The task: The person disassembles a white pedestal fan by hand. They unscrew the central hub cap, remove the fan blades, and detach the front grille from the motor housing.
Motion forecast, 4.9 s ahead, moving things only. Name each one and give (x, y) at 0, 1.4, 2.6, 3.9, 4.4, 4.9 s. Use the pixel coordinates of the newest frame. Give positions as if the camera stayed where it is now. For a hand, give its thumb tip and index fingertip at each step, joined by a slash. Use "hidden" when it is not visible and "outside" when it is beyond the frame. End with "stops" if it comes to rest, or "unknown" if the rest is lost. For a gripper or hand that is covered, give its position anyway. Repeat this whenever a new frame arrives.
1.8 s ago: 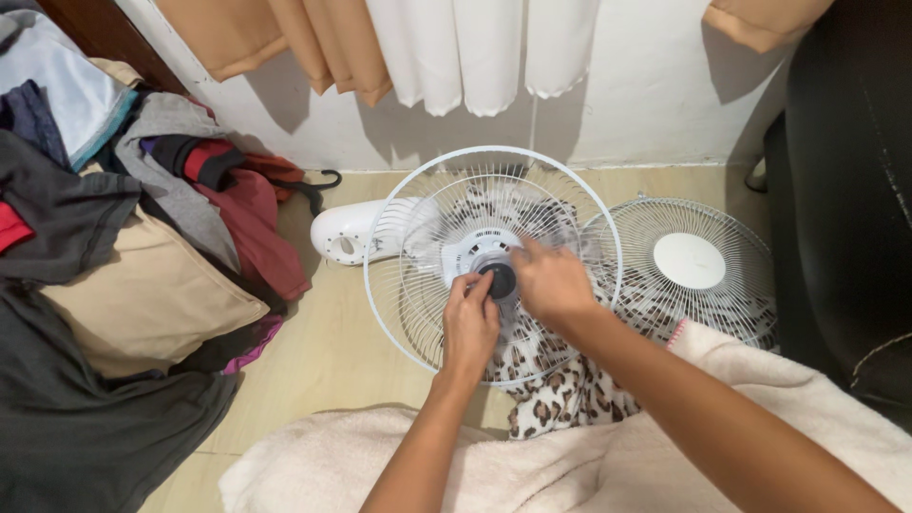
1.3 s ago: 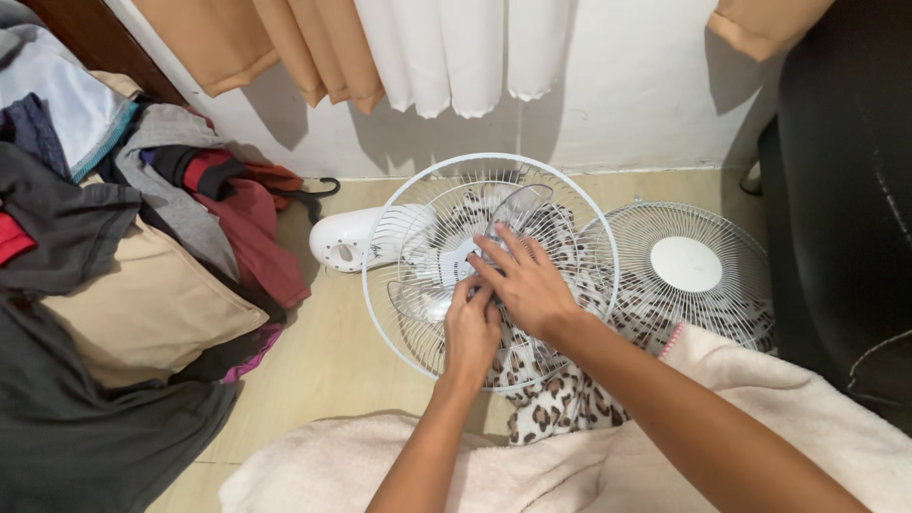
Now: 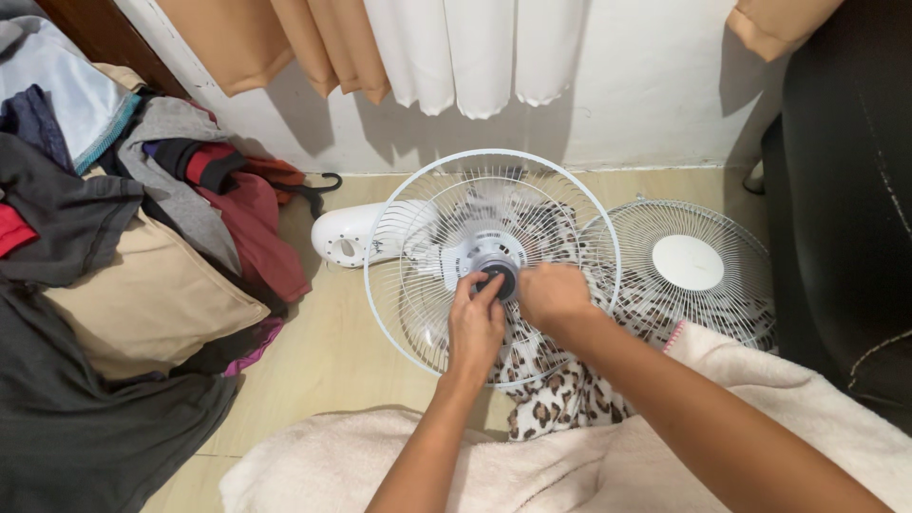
black round hub cap: (496, 282) (495, 282) (493, 282) (514, 269) stops
clear plastic fan blades: (496, 276) (493, 277) (493, 275) (516, 264) stops
white fan body with rear grille: (490, 264) (490, 264) (490, 264) (490, 264) (497, 259) (520, 254)
left hand: (493, 301)/(498, 277) (486, 301)/(493, 277) (486, 303)/(491, 277) (445, 290)/(444, 262) (401, 282)/(391, 259) (424, 284)/(416, 262)
right hand: (534, 300)/(534, 295) (516, 280)/(486, 230) (537, 297)/(531, 283) (556, 270)/(542, 255) (618, 271)/(596, 215) (641, 268)/(628, 219)

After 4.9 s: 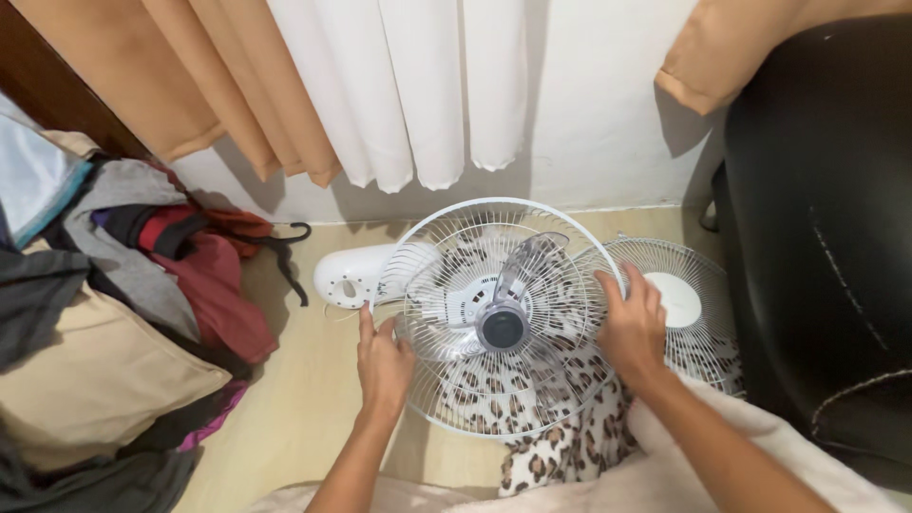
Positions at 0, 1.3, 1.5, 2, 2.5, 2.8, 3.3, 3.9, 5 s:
black round hub cap: (502, 329) (494, 346) (489, 347) (499, 363) (491, 356) (490, 346) (491, 357) (484, 356) (494, 354)
clear plastic fan blades: (503, 322) (495, 336) (489, 336) (501, 343) (492, 340) (493, 326) (490, 339) (488, 334) (496, 329)
left hand: (401, 340)/(392, 317) (474, 362)/(470, 343) (469, 363)/(474, 336) (470, 364)/(482, 338) (483, 377)/(490, 341) (475, 371)/(486, 342) (483, 368)/(486, 337) (485, 376)/(497, 357) (489, 376)/(505, 354)
right hand: (614, 320)/(598, 272) (520, 335)/(487, 302) (496, 341)/(480, 318) (561, 368)/(555, 351) (522, 337)/(485, 301) (549, 360)/(538, 344) (511, 354)/(473, 307) (501, 342)/(474, 313) (524, 346)/(498, 305)

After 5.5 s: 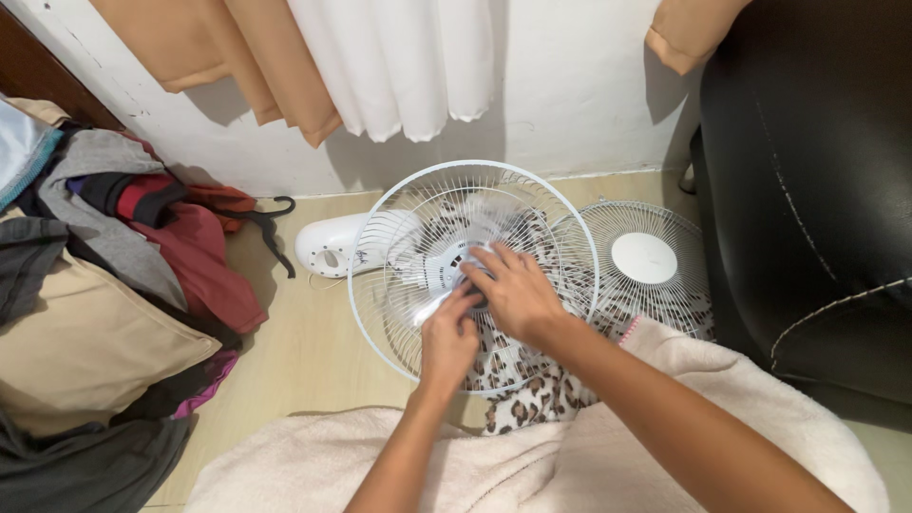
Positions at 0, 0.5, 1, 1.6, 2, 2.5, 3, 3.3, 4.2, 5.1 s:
left hand: (463, 318)/(478, 295) (461, 311)/(473, 288) (422, 309)/(416, 275) (406, 310)/(415, 302) (406, 314)/(414, 307) (394, 306)/(394, 278) (470, 314)/(476, 282) (466, 314)/(465, 284) (463, 316)/(468, 278) (456, 313)/(469, 285)
right hand: (497, 288)/(465, 258) (523, 324)/(514, 303) (494, 307)/(469, 280) (474, 306)/(473, 286) (467, 283)/(490, 277) (476, 298)/(473, 275) (505, 300)/(505, 273) (523, 316)/(508, 299) (524, 281)/(494, 241) (527, 297)/(490, 255)

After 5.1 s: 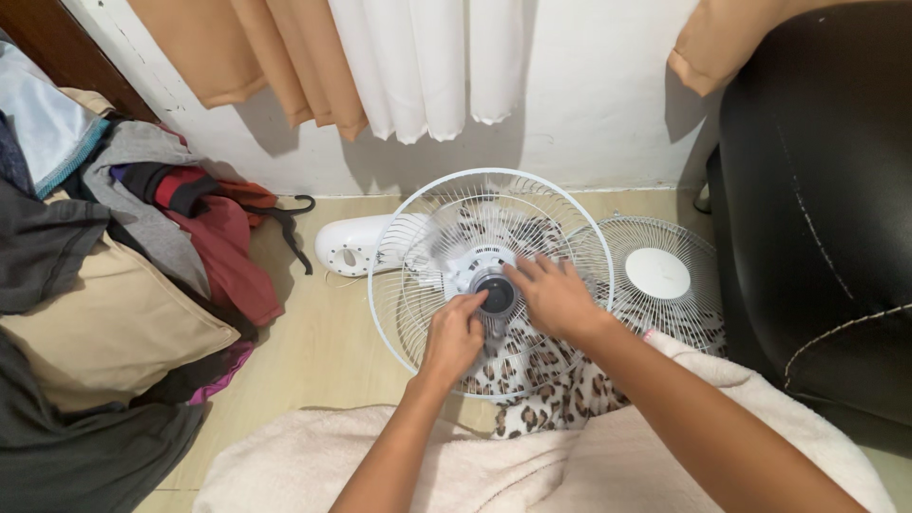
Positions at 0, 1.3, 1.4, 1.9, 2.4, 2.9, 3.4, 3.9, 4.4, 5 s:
left hand: (471, 318)/(485, 291) (462, 306)/(458, 292) (463, 310)/(452, 295) (492, 317)/(500, 290) (489, 312)/(499, 292) (507, 311)/(495, 294) (506, 299)/(482, 285) (501, 306)/(494, 297) (499, 320)/(496, 290) (470, 313)/(480, 292)
right hand: (540, 305)/(507, 264) (507, 301)/(507, 273) (509, 304)/(510, 277) (508, 308)/(515, 283) (507, 310)/(515, 287) (509, 311)/(514, 284) (537, 316)/(520, 292) (533, 313)/(519, 290) (529, 316)/(517, 291) (526, 316)/(518, 294)

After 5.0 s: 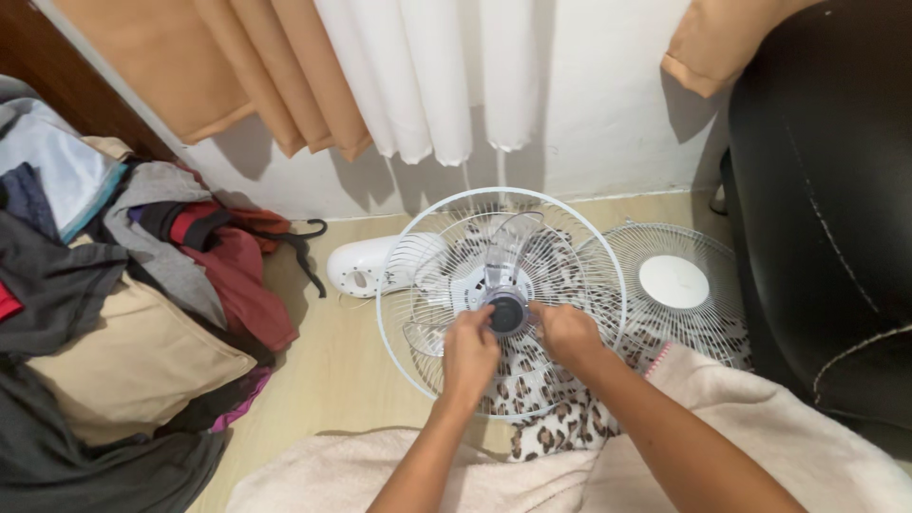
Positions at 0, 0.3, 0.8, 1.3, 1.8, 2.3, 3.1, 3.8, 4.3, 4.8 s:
black round hub cap: (504, 315) (505, 313) (503, 310) (505, 314) (504, 314) (506, 315) (504, 312) (508, 307) (508, 308) (494, 332)
left hand: (481, 331)/(491, 308) (479, 335)/(497, 310) (475, 331)/(480, 317) (486, 327)/(497, 305) (486, 328)/(488, 304) (502, 339)/(492, 316) (519, 327)/(487, 326) (511, 326)/(504, 301) (515, 327)/(507, 302) (492, 348)/(489, 322)

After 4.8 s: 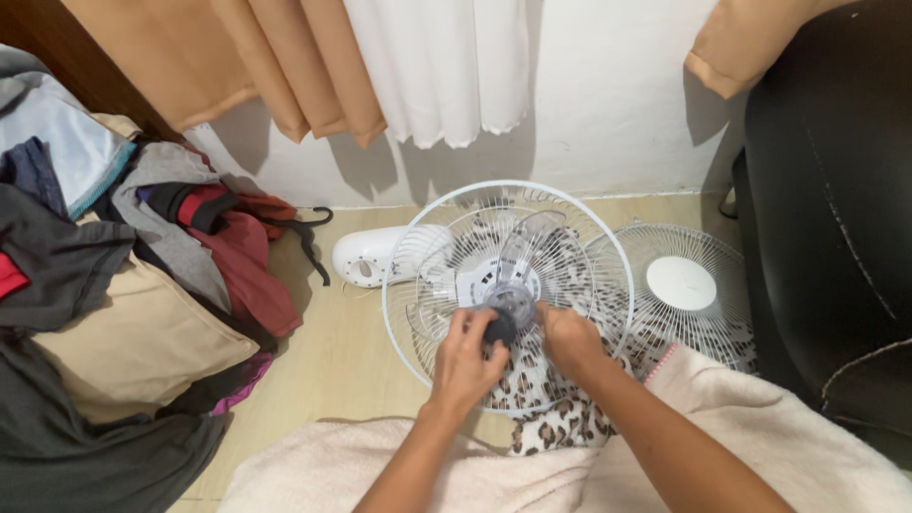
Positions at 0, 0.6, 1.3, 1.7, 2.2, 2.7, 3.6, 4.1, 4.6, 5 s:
black round hub cap: (499, 328) (453, 329) (410, 362) (382, 374) stops
clear plastic fan blades: (512, 305) (497, 292) (492, 276) (490, 281) (488, 276) (486, 289) (354, 331) (325, 357) stops
white fan body with rear grille: (506, 291) (506, 291) (506, 291) (506, 291) (506, 291) (506, 291) (506, 291) (506, 291) (490, 273) (490, 268)
left hand: (497, 344)/(493, 317) (453, 340)/(449, 314) (411, 374)/(410, 351) (385, 386)/(382, 362) (477, 293)/(464, 252) (492, 297)/(473, 280) (343, 339)/(352, 333) (375, 302)/(365, 279) (387, 300)/(381, 281) (388, 305)/(378, 279)
right hand: (546, 327)/(534, 309) (543, 309)/(536, 293) (543, 296)/(527, 277) (532, 305)/(527, 291) (510, 298)/(521, 266) (515, 307)/(514, 279) (502, 314)/(513, 287) (495, 312)/(499, 275) (481, 301)/(499, 262) (476, 283)/(485, 259)

